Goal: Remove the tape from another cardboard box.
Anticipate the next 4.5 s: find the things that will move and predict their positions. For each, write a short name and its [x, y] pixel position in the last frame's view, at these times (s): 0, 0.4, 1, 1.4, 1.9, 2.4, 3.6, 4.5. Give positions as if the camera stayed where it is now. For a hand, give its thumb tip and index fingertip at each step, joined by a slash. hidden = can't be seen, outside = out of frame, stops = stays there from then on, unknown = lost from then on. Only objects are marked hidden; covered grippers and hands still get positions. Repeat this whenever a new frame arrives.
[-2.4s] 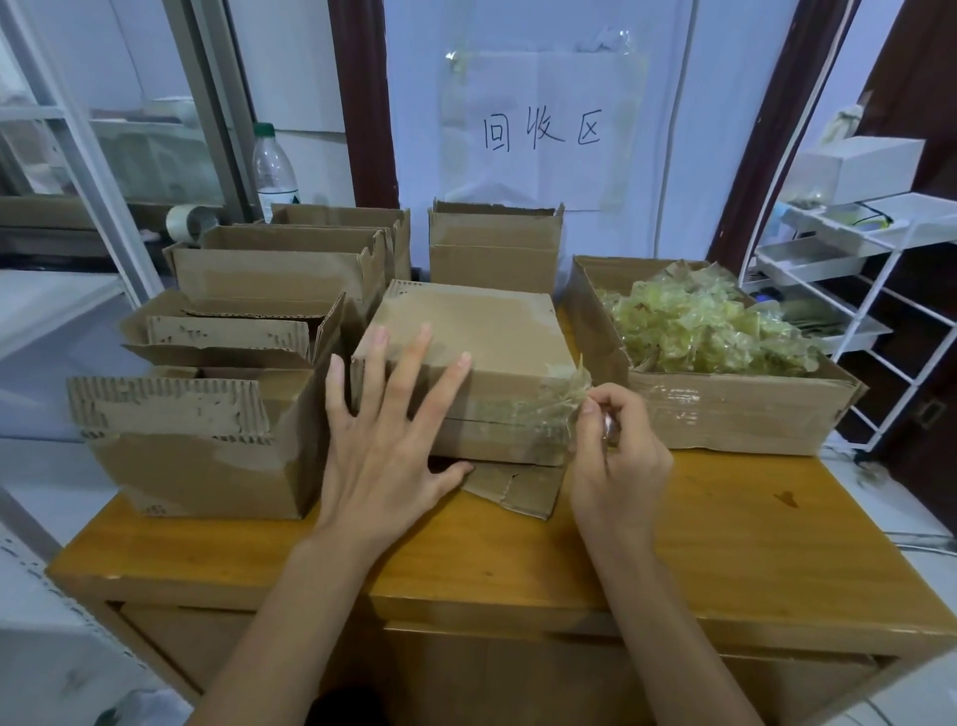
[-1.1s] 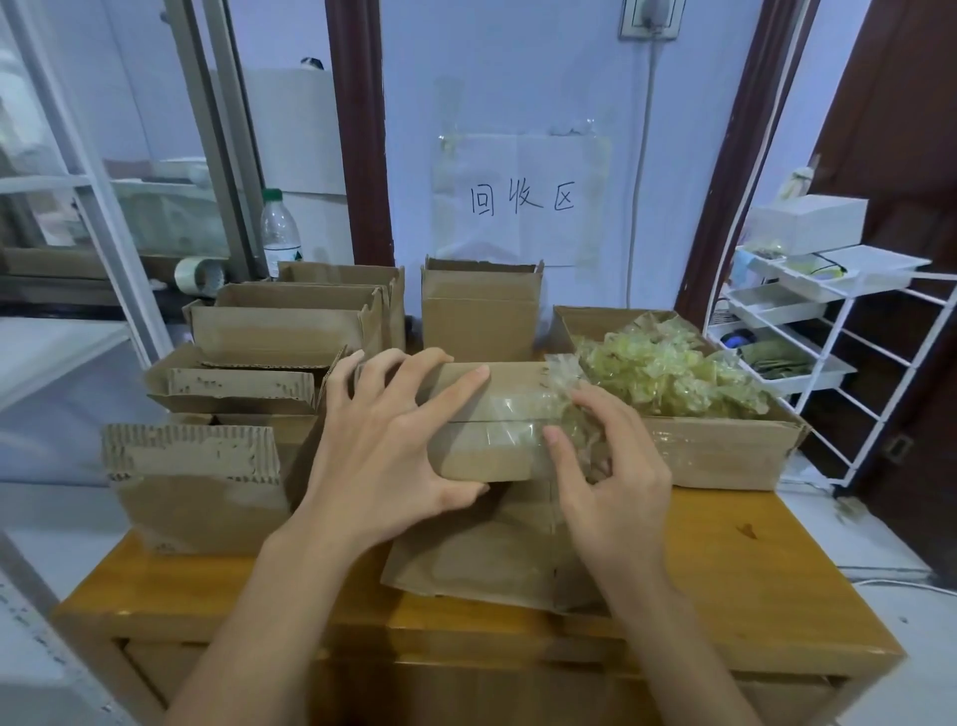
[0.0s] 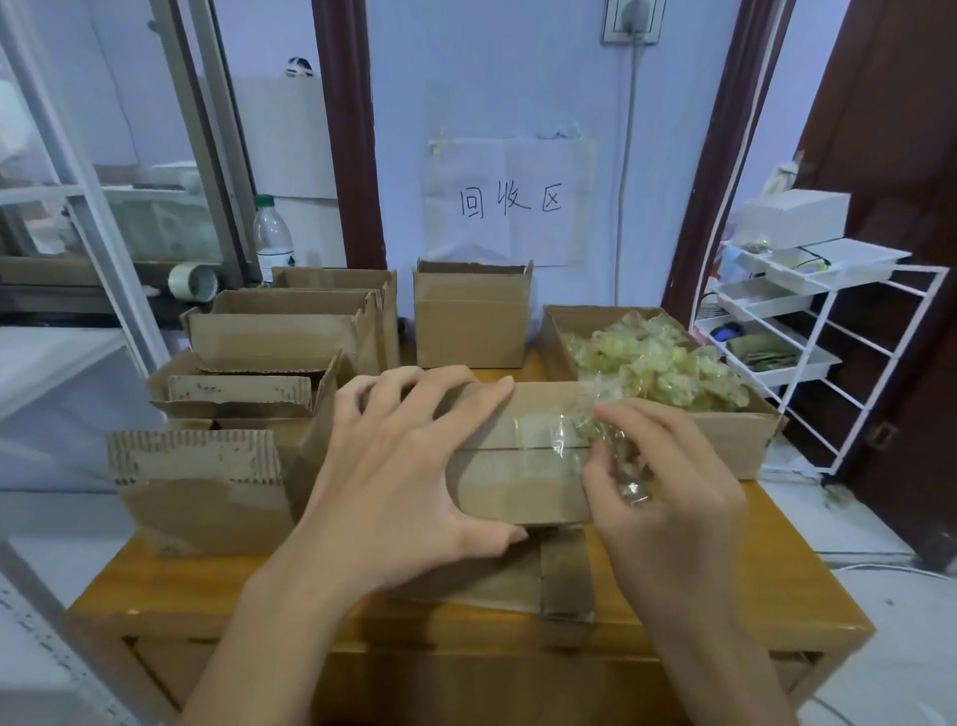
small brown cardboard box: [481, 457] [494, 467] [496, 470] [503, 483] [498, 476] [494, 484] [487, 476] [485, 474]
strip of clear yellowish tape: [598, 434] [592, 437] [564, 459] [542, 469] [535, 460] [509, 470] [574, 454] [604, 448]
left hand: [524, 533]/[499, 383] [528, 545]/[503, 392] [530, 545]/[508, 395] [535, 546]/[521, 416] [533, 548]/[509, 406] [523, 549]/[509, 412] [516, 546]/[488, 400] [512, 547]/[484, 401]
right hand: [610, 444]/[608, 405] [612, 446]/[604, 436] [587, 442]/[581, 418] [513, 497]/[542, 418] [533, 465]/[556, 450] [511, 485]/[517, 481] [582, 466]/[588, 422] [589, 451]/[614, 453]

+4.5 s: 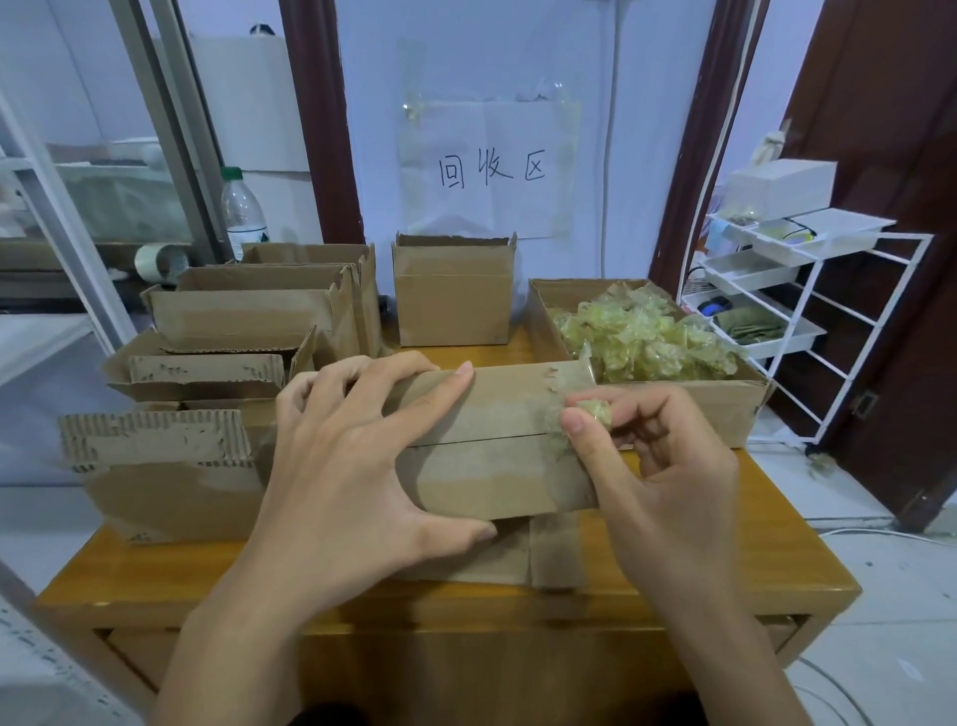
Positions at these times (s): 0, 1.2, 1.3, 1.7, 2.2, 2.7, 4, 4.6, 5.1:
strip of clear yellowish tape: [588, 415] [598, 411] [603, 412] [600, 410] [603, 415] [595, 404] [602, 473] [602, 470] [624, 453]
left hand: [494, 520]/[463, 371] [481, 519]/[446, 367] [482, 519]/[446, 366] [477, 522]/[441, 369] [475, 522]/[443, 368] [477, 524]/[444, 369] [467, 518]/[432, 363] [469, 530]/[437, 364] [477, 522]/[441, 367]
right hand: [572, 418]/[598, 420] [583, 406]/[601, 406] [595, 404]/[617, 406] [613, 403]/[636, 409] [611, 416]/[604, 382] [573, 428]/[608, 416] [572, 488]/[596, 470] [611, 462]/[594, 497] [606, 438]/[594, 485]

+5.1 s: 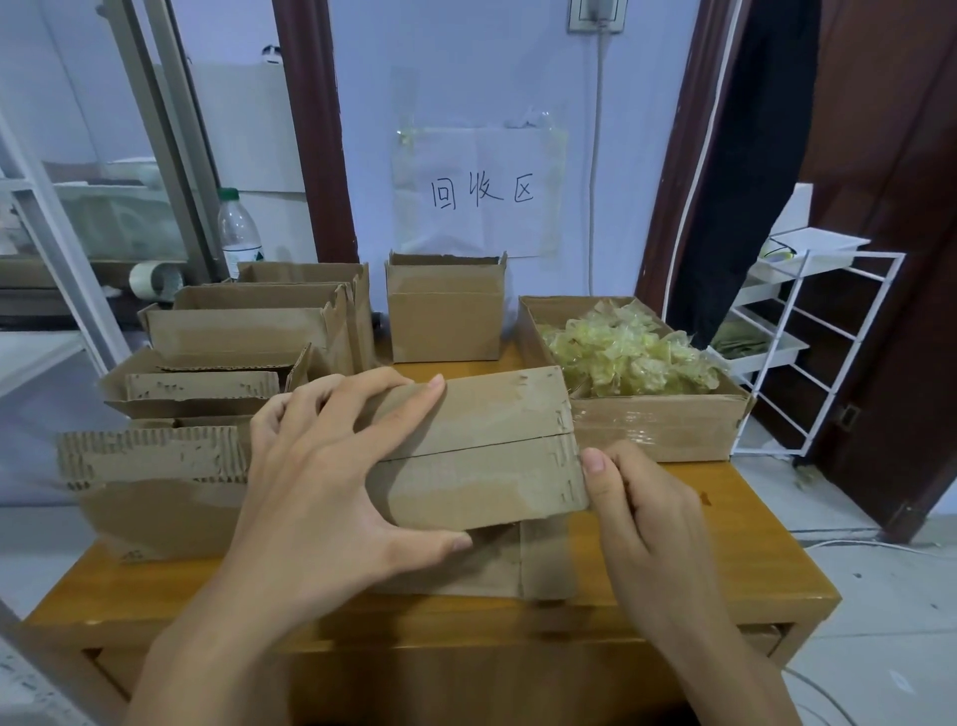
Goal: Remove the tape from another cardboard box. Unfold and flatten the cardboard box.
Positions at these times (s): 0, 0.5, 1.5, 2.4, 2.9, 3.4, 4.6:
small brown cardboard box: [456, 454] [478, 436] [492, 381] [489, 434] [487, 429] [488, 428] [473, 438]
strip of clear yellowish tape: [609, 466] [629, 449] [683, 466] [680, 477] [656, 370] [651, 367] hidden
left hand: [468, 533]/[434, 383] [493, 518]/[463, 362] [506, 437]/[478, 331] [494, 499]/[469, 382] [494, 495]/[471, 376] [496, 494]/[470, 368] [503, 503]/[464, 368]
right hand: [591, 451]/[580, 496] [614, 444]/[613, 410] [653, 370]/[641, 369] [672, 475]/[678, 467] [656, 365]/[653, 368] [654, 360]/[659, 359] [558, 432]/[567, 369]

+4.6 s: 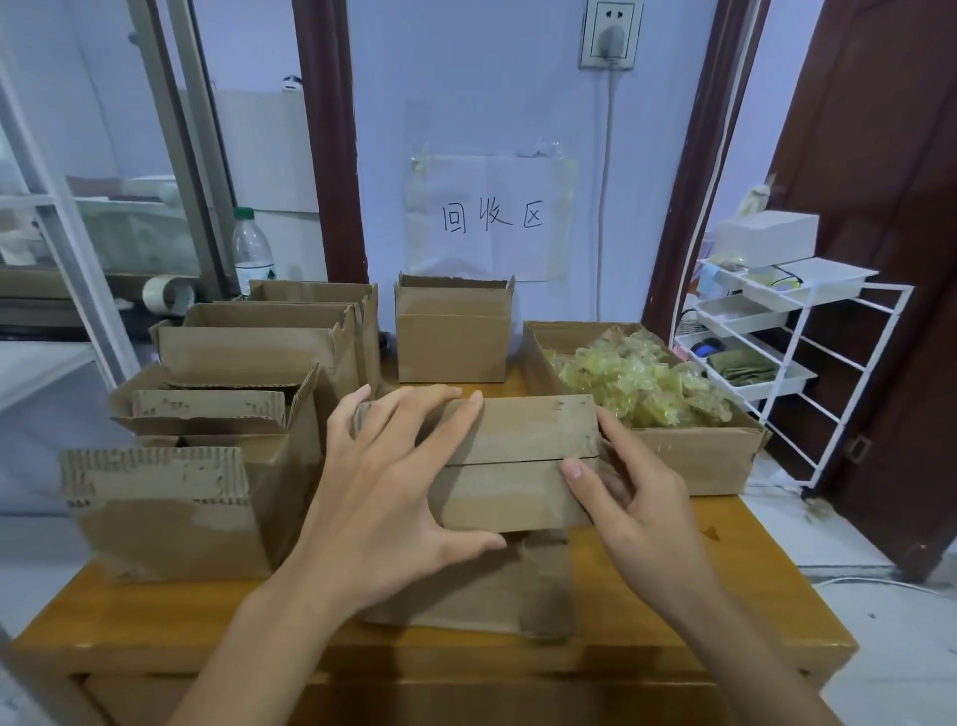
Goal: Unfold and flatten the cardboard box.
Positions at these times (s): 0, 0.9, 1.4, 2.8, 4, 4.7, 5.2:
small brown cardboard box: [478, 467] [477, 473] [475, 485] [481, 485] stops
left hand: [508, 535]/[472, 395] [437, 456]/[403, 380] [435, 496]/[445, 403] [427, 489]/[446, 452] [441, 526]/[451, 463] [441, 483]/[451, 464] [441, 473]/[441, 448]
right hand: [566, 463]/[576, 398] [563, 458]/[569, 427] [549, 469]/[574, 428] [532, 535]/[571, 454] [551, 523]/[576, 470] [520, 531]/[583, 487] [590, 568]/[575, 523]

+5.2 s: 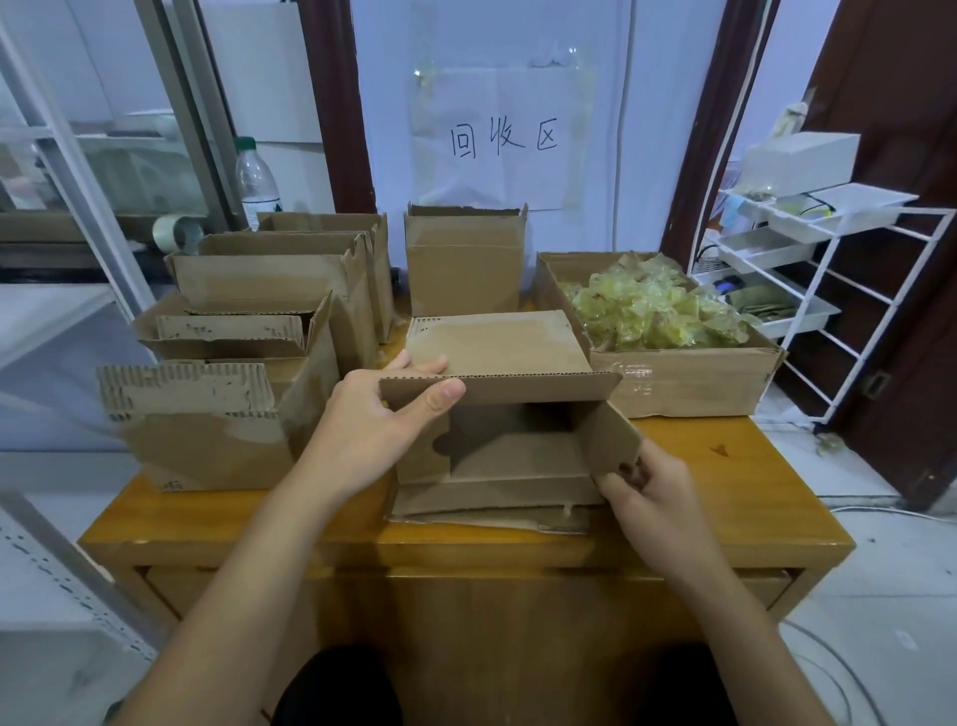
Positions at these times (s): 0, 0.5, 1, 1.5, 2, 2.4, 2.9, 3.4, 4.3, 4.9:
small brown cardboard box: [498, 404] [492, 404] [492, 398] [500, 403] [505, 409] [505, 407] [502, 400] [503, 393] [518, 396] [513, 327]
left hand: [457, 383]/[456, 366] [449, 380]/[442, 354] [464, 418]/[392, 342] [445, 436]/[406, 350] [419, 422]/[416, 362] [417, 426]/[421, 356] [410, 355]/[403, 354] [421, 374]/[417, 353] [426, 371]/[394, 364] [434, 343]/[363, 234]
right hand: [600, 478]/[586, 436] [580, 414]/[591, 401] [586, 381]/[586, 400] [601, 379]/[596, 400] [606, 384]/[617, 415] [607, 389]/[597, 417] [610, 404]/[593, 399] [596, 374]/[577, 385] [598, 389]/[575, 400] [597, 284]/[585, 272]

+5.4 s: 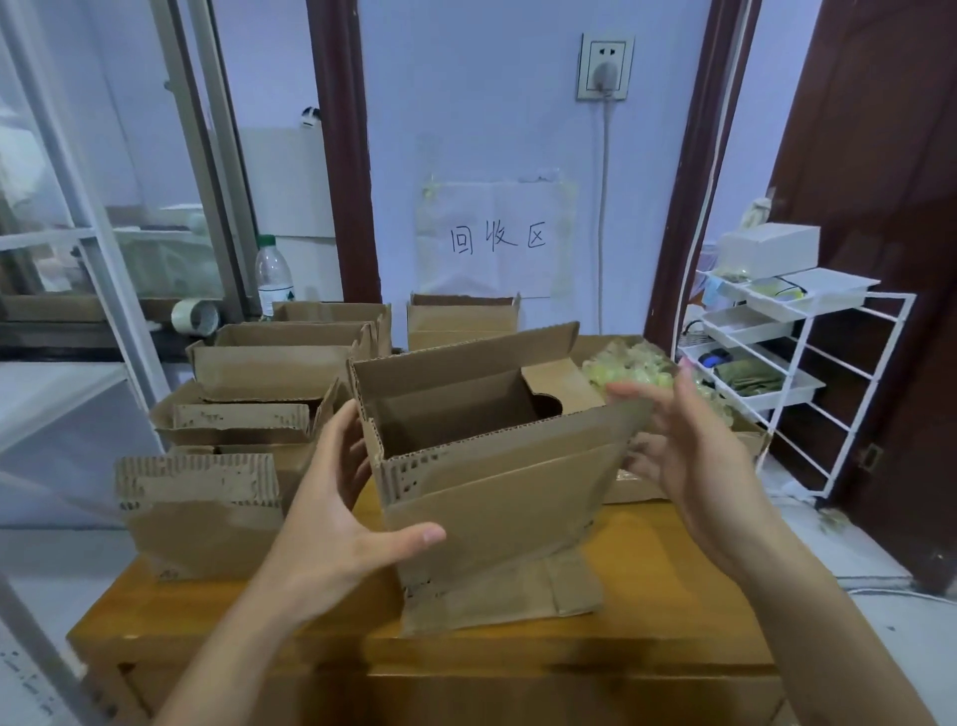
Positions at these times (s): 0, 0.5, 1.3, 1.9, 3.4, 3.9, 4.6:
small brown cardboard box: [493, 457] [512, 473] [518, 476] [515, 471] [464, 530] [451, 523] [445, 557]
left hand: [448, 539]/[376, 395] [470, 553]/[382, 389] [448, 466]/[461, 406] [405, 449]/[422, 377] [392, 483]/[390, 466] [381, 503]/[367, 486] [392, 560]/[364, 575]
right hand: [665, 371]/[604, 387] [578, 427]/[604, 408] [570, 440]/[638, 426] [629, 411]/[630, 447] [566, 497]/[570, 488] [580, 509]/[567, 496] [542, 501]/[542, 496]

